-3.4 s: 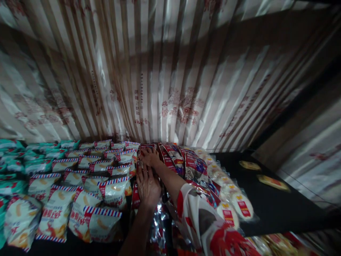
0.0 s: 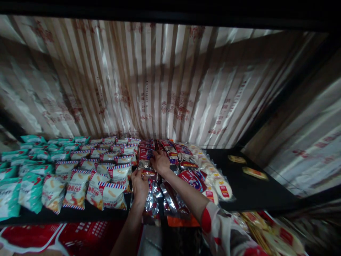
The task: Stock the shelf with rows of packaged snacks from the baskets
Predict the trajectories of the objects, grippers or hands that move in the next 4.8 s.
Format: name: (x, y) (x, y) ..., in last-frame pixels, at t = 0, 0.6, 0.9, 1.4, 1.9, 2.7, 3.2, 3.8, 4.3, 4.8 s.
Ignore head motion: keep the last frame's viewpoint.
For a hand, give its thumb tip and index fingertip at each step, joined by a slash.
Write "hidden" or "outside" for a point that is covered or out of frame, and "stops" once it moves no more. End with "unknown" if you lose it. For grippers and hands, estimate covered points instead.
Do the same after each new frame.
red and silver foil snack packet: (190, 183) (190, 183) (190, 183) (190, 183) (190, 183) (191, 188) (191, 184) (169, 172) (150, 165) (147, 167)
left hand: (142, 175)/(142, 169) (144, 177)/(142, 171) (146, 177)/(145, 169) (146, 175)/(145, 169) (148, 175)/(148, 169) (185, 205)/(187, 188) (175, 191)/(177, 178) (172, 197)/(168, 180) (144, 184)/(143, 175) (141, 185)/(140, 176)
right hand: (152, 158)/(152, 154) (141, 158)/(142, 152) (141, 158)/(143, 153) (142, 155)/(142, 152) (150, 157)/(149, 151) (209, 186)/(203, 179) (210, 185)/(209, 174) (172, 176)/(169, 179) (154, 164)/(155, 158) (153, 168)/(156, 153)

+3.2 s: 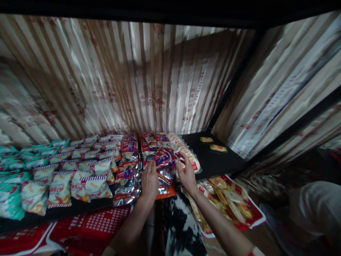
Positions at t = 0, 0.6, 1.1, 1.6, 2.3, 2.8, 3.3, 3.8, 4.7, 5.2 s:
red and silver foil snack packet: (165, 164) (144, 157) (130, 155) (127, 157) stops
left hand: (152, 171)/(154, 162) (147, 176)/(144, 163) (125, 172)/(124, 164) (124, 173)/(123, 166) (124, 174)/(123, 168) (126, 174)/(125, 167) (125, 173)/(125, 166) (129, 173)/(130, 166) (150, 171)/(153, 165) (146, 172)/(147, 165)
right hand: (177, 161)/(178, 153) (146, 159)/(145, 163) (134, 153)/(135, 148) (134, 157)/(136, 143) (122, 157)/(122, 151) (123, 158)/(124, 152) (124, 156)/(124, 150) (157, 156)/(154, 151) (169, 143)/(171, 141) (163, 139)/(164, 138)

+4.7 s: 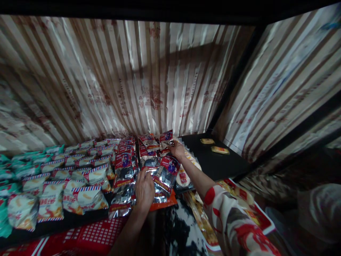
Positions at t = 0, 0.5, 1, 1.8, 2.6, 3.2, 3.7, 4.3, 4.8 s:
red and silver foil snack packet: (167, 142) (158, 140) (125, 171) (123, 151) (124, 145) (124, 145) (125, 147) stops
left hand: (148, 178)/(151, 171) (143, 180)/(145, 172) (120, 186)/(118, 180) (123, 171)/(121, 159) (122, 156)/(123, 150) (124, 155)/(123, 150) (144, 164)/(146, 162) (164, 179)/(162, 172) (164, 179)/(164, 171)
right hand: (168, 146)/(170, 144) (161, 143)/(162, 141) (129, 172)/(132, 169) (128, 154)/(129, 150) (127, 144)/(128, 141) (127, 144)/(128, 143) (155, 148)/(153, 144) (181, 174)/(180, 169) (179, 179)/(181, 174)

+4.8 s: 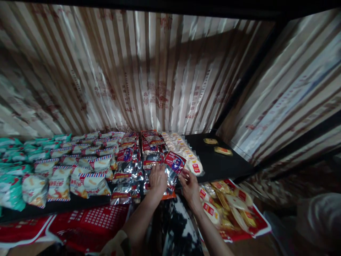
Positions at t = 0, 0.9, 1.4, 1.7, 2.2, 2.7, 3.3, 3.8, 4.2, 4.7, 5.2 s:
red and silver foil snack packet: (172, 168) (164, 151) (132, 142) (131, 141) (129, 141) (128, 141) (131, 141) stops
left hand: (165, 173)/(165, 166) (159, 166)/(156, 156) (135, 160)/(129, 151) (129, 158)/(128, 150) (131, 157)/(129, 149) (130, 157)/(129, 150) (131, 159)/(129, 151) (130, 157)/(129, 151) (133, 162)/(125, 155) stops
right hand: (180, 174)/(182, 170) (169, 152)/(172, 154) (137, 136)/(136, 139) unknown

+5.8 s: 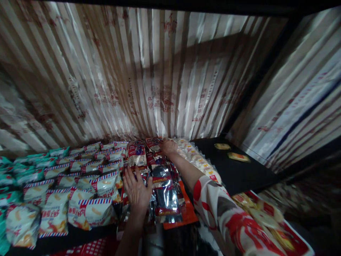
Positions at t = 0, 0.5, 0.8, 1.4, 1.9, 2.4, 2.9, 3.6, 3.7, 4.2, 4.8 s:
red and silver foil snack packet: (166, 147) (166, 148) (163, 143) (139, 165) (134, 164) (134, 164) (135, 163) stops
left hand: (147, 178)/(136, 168) (151, 175)/(145, 166) (154, 177)/(149, 167) (140, 182)/(136, 169) (132, 185)/(133, 175) (132, 186)/(133, 178) (135, 185)/(131, 176) (135, 186)/(131, 176) (135, 185)/(131, 176) (149, 188)/(149, 177) (157, 192)/(158, 181)
right hand: (159, 145)/(164, 142) (164, 147)/(165, 147) (168, 141)/(166, 141) (146, 159)/(145, 157) (142, 164)/(144, 158) (128, 165)/(130, 156) (128, 168)/(131, 161) (130, 168)/(131, 159) (134, 165)/(134, 157) (160, 157)/(166, 154) (169, 153)/(168, 153)

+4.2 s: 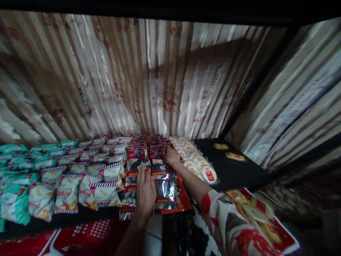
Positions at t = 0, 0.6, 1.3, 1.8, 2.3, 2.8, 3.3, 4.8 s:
red and silver foil snack packet: (158, 156) (162, 155) (148, 156) (132, 169) (130, 172) stops
red and silver foil snack packet: hidden hidden hidden hidden (154, 153) (154, 153) (156, 155) (169, 156)
left hand: (150, 177)/(150, 168) (157, 181)/(158, 173) (146, 195)/(144, 179) (138, 195)/(135, 183) (138, 194)/(136, 185) (138, 195)/(134, 185) (152, 196)/(154, 185) (162, 168)/(160, 167)
right hand: (161, 152)/(166, 150) (169, 149)/(168, 149) (155, 145)/(156, 147) (141, 157)/(142, 155) (132, 167)/(129, 163) (129, 173)/(127, 167) (161, 157)/(159, 153) (176, 157)/(178, 155)

